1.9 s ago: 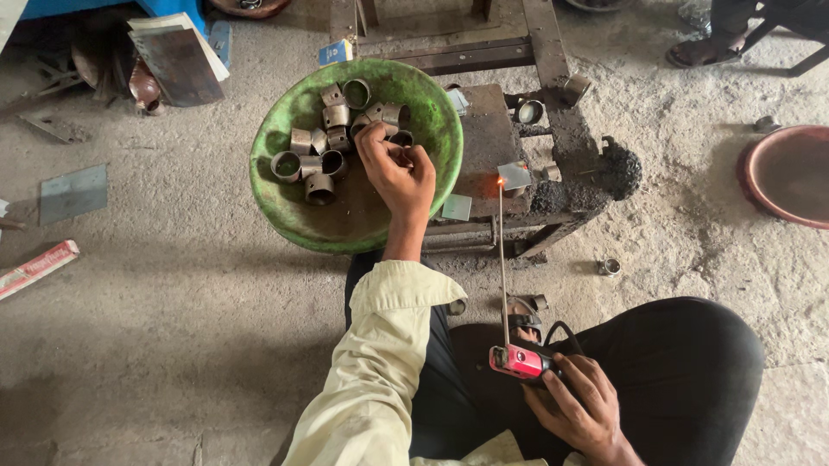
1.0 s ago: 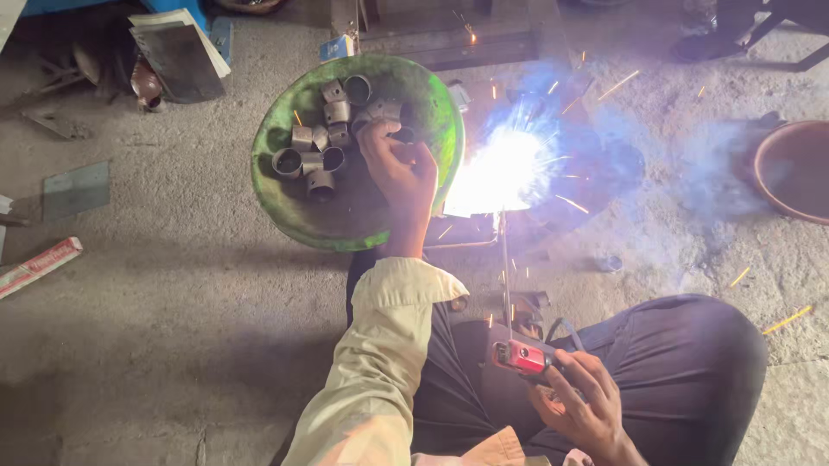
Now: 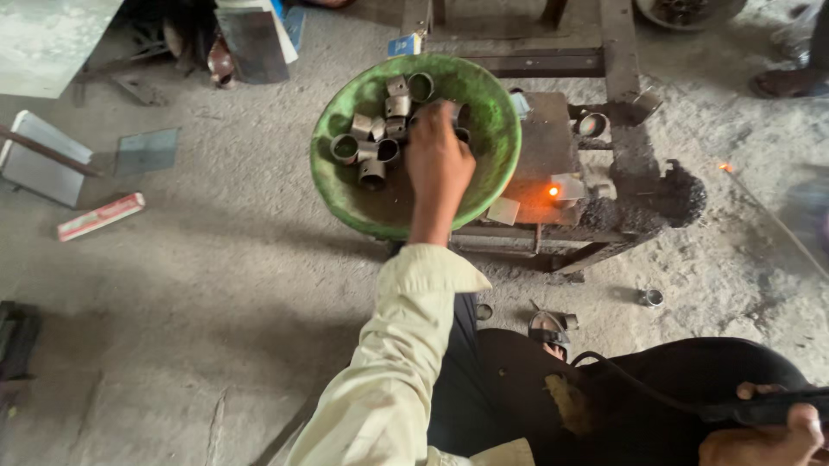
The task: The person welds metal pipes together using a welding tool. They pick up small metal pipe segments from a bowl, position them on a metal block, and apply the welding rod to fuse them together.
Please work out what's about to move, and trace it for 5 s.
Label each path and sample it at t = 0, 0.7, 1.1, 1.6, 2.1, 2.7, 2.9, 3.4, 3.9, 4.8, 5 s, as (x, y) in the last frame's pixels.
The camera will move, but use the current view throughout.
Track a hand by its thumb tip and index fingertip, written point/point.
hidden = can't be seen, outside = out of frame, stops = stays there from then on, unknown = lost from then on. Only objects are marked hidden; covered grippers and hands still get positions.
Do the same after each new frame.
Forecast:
red and black electrode holder with welding rod: (797, 408) (802, 401) (803, 401) (806, 396) (804, 392) (792, 388) (791, 386) (781, 378) (732, 341) (700, 377) (694, 373)
short metal pipe segment: (438, 114) (449, 166) (575, 164) (569, 205) stops
small square grey metal plate: (504, 211) (504, 211) (509, 214) (516, 219) (523, 223) (572, 196) stops
left hand: (453, 140)/(447, 104) (445, 185)/(445, 172) (570, 180)/(575, 179) (535, 222)/(538, 191) (517, 239)/(512, 196) (568, 218)/(565, 171) (559, 218)/(561, 178) (560, 216)/(554, 170) (561, 214)/(560, 181) (559, 215)/(556, 198) (552, 217)/(553, 204)
right hand: (787, 407)/(791, 406) (772, 412)/(820, 416) (771, 413)/(810, 419) (777, 406)/(817, 415) (769, 402)/(811, 413) (761, 399)/(801, 411) (752, 390)/(797, 405) (731, 378)/(794, 404) (674, 340)/(763, 354) (654, 382)/(740, 385) (646, 383)/(731, 381)

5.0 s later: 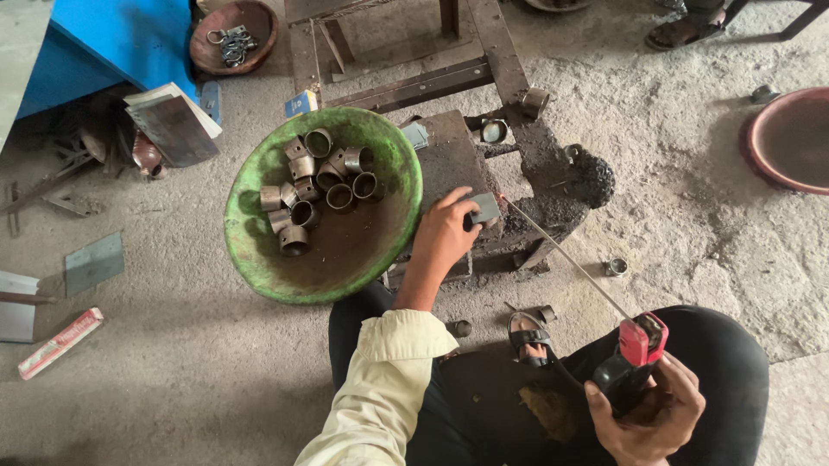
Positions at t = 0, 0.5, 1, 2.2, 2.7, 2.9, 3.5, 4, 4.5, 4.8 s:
red and black electrode holder with welding rod: (633, 361) (628, 361) (630, 357) (644, 356) (518, 406) (514, 399) (512, 395) (517, 402) (511, 395) (511, 393)
small dark magnet block: (468, 220) (463, 204) (463, 204) (463, 205) (352, 208) (353, 206) (355, 204) (356, 203) (354, 204) hidden
left hand: (477, 227)/(474, 215) (474, 228)/(476, 216) (475, 229)/(475, 216) (473, 217)/(474, 204) (363, 195)/(345, 185) (360, 192)/(345, 180) stops
right hand: (591, 382)/(668, 361) (588, 382)/(667, 361) (588, 379)/(667, 355) (597, 377)/(680, 366) (515, 424)/(528, 422) (512, 421)/(527, 411) (511, 412)/(525, 402) (516, 421)/(521, 417) (509, 417)/(523, 407) (511, 412)/(527, 403)

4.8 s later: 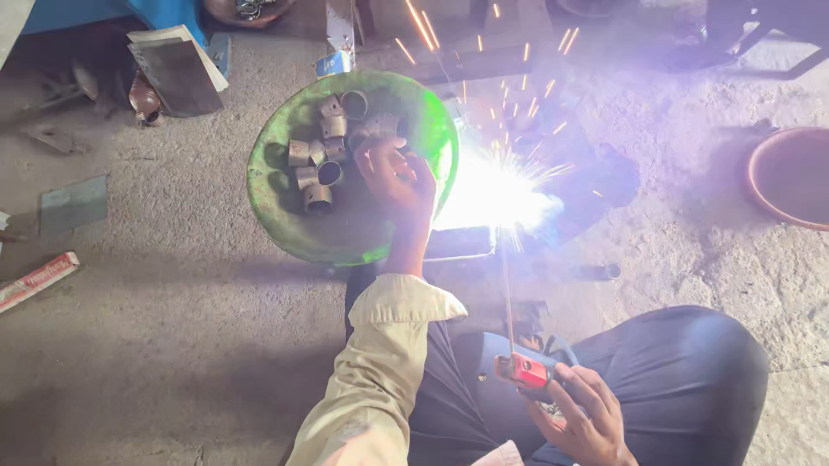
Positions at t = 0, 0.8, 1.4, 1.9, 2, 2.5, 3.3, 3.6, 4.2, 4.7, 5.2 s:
red and black electrode holder with welding rod: (534, 373) (669, 368) (761, 364) (782, 365) (772, 366) (773, 364) (769, 351) (766, 352) (765, 365) (769, 359) (765, 354)
short metal pipe segment: (523, 203) (523, 203) (523, 203) (523, 203) (552, 142) hidden hidden hidden hidden hidden hidden
small square grey metal plate: (523, 197) (523, 197) (523, 197) (523, 197) (549, 138) hidden hidden hidden hidden hidden hidden
short metal pipe segment: (317, 199) (317, 199) (381, 182) (521, 162) (547, 158) (538, 200) (521, 205) stops
small square grey metal plate: (463, 119) (463, 119) (463, 119) (463, 119) (463, 119) (463, 119) hidden hidden hidden (509, 216) (537, 194)
left hand: (406, 154)/(400, 139) (319, 202)/(305, 184) (380, 192)/(353, 167) (522, 232)/(533, 233) (535, 186)/(546, 170) (548, 192)/(541, 180) (464, 144)/(466, 124) (477, 172)/(491, 123) (485, 205)/(509, 180) (497, 202)/(505, 192) (536, 205)/(528, 174)
right hand: (530, 392)/(553, 382) (690, 375)/(706, 355) (768, 380)/(755, 358) (776, 387)/(775, 366) (772, 388)/(760, 368) (768, 388)/(758, 365) (755, 371)/(765, 357) (756, 376)/(775, 358) (753, 390)/(764, 371) (758, 383)/(783, 371) (751, 376)/(784, 372)

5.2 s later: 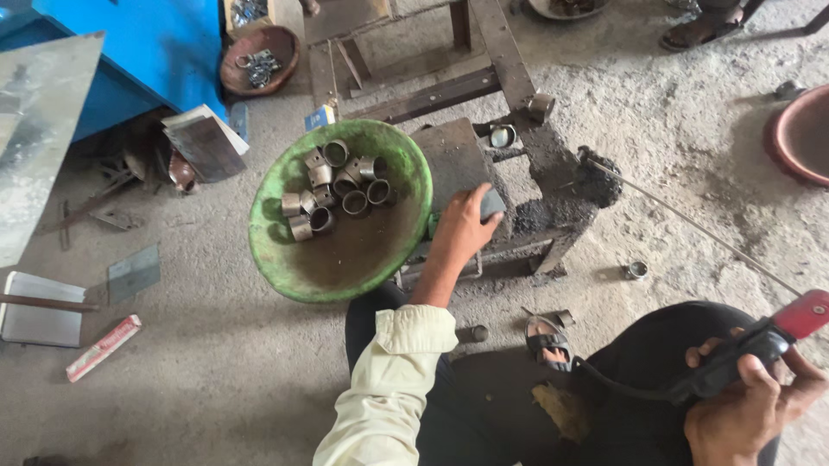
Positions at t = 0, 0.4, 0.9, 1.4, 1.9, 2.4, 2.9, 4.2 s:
red and black electrode holder with welding rod: (759, 342) (759, 339) (698, 309) (678, 303) (650, 349) (621, 344) (623, 337) (632, 332)
left hand: (499, 213)/(487, 184) (493, 224)/(477, 183) (486, 226)/(473, 194) (487, 224)/(472, 193) (485, 222)/(483, 210) (482, 229)/(480, 221) (483, 229)/(476, 224) (481, 230)/(473, 224)
right hand: (743, 368)/(785, 360) (733, 360)/(785, 356) (647, 320)/(721, 326) (623, 318)/(691, 315) (608, 369)/(684, 360) (583, 368)/(652, 348) (588, 359)/(642, 339) (593, 356)/(654, 340)

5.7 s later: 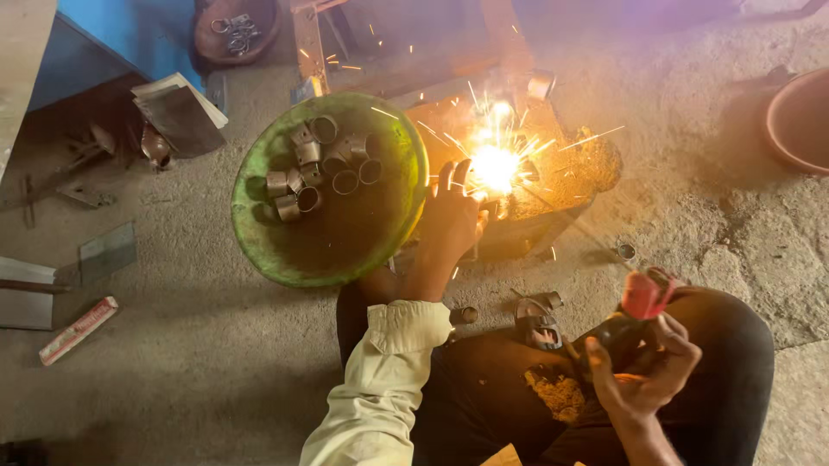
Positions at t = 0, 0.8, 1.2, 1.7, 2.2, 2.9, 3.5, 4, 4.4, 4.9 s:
red and black electrode holder with welding rod: (635, 317) (479, 383) (467, 375) (464, 372) (533, 379) (759, 347) (822, 327) outside outside (824, 333)
short metal pipe segment: (486, 199) (486, 199) (486, 199) (486, 199) (486, 199) (486, 199) (486, 199) (499, 93) hidden hidden
small square grey metal plate: hidden (486, 190) (486, 190) (486, 190) (486, 190) (486, 190) (486, 190) (496, 89) hidden hidden
short metal pipe segment: (369, 172) (369, 172) (369, 172) (369, 172) (369, 172) (364, 167) (491, 263) (504, 192) (503, 192) (495, 193)
square metal plate with black printed markings: hidden (441, 206) (441, 206) (441, 206) (441, 206) (441, 206) (441, 206) (448, 209) (454, 210) (461, 212)
left hand: (481, 212)/(476, 200) (332, 195)/(322, 181) (332, 199)/(320, 182) (333, 198)/(323, 183) (330, 199)/(318, 181) (370, 191)/(371, 175) (484, 266)/(491, 256) (492, 199)/(504, 196) (489, 215)/(489, 186) (452, 234)/(448, 198)
right hand: (594, 338)/(663, 325) (501, 394)/(518, 382) (496, 383)/(508, 371) (493, 383)/(504, 369) (538, 372)/(572, 352) (810, 341)/(780, 325) (797, 348)/(798, 329) (796, 354)/(822, 342) (816, 351)/(794, 326) (807, 351)/(801, 327)

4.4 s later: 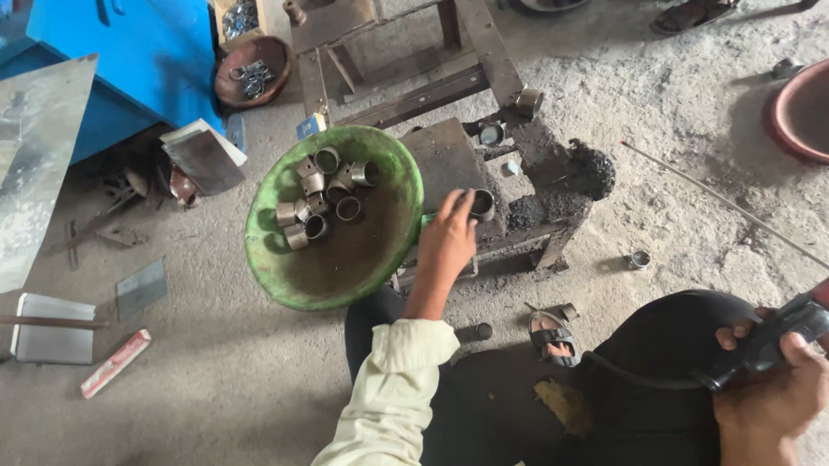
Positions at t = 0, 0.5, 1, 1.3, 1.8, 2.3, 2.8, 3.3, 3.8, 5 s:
red and black electrode holder with welding rod: (797, 325) (785, 327) (778, 325) (769, 327) (773, 331) (747, 387) (756, 411) stops
short metal pipe segment: (481, 205) (435, 219) stops
square metal plate with black printed markings: (439, 224) (446, 226) (451, 228) (427, 224) (474, 211) (523, 265) (554, 302) (536, 297) (390, 222) (461, 206)
plain square metal plate: hidden hidden hidden hidden hidden hidden hidden (578, 307) (418, 246) hidden
small dark magnet block: hidden hidden hidden hidden (451, 231) (481, 266) (508, 302) (497, 305) (363, 250) hidden
left hand: (469, 227)/(468, 200) (436, 248)/(430, 213) (438, 249)/(429, 218) (433, 242)/(422, 209) (476, 229)/(448, 207) (505, 287)/(478, 249) (529, 326)/(517, 280) (516, 309)/(509, 286) (375, 232)/(358, 220) (463, 215)/(461, 201)
right hand: (793, 348)/(771, 325) (782, 349)/(777, 325) (776, 350)/(755, 326) (773, 348)/(756, 326) (782, 351)/(766, 324) (825, 401)/(809, 390) (577, 312)/(573, 311) (596, 308)/(589, 311) (419, 247)/(428, 233) (820, 428)/(822, 412)

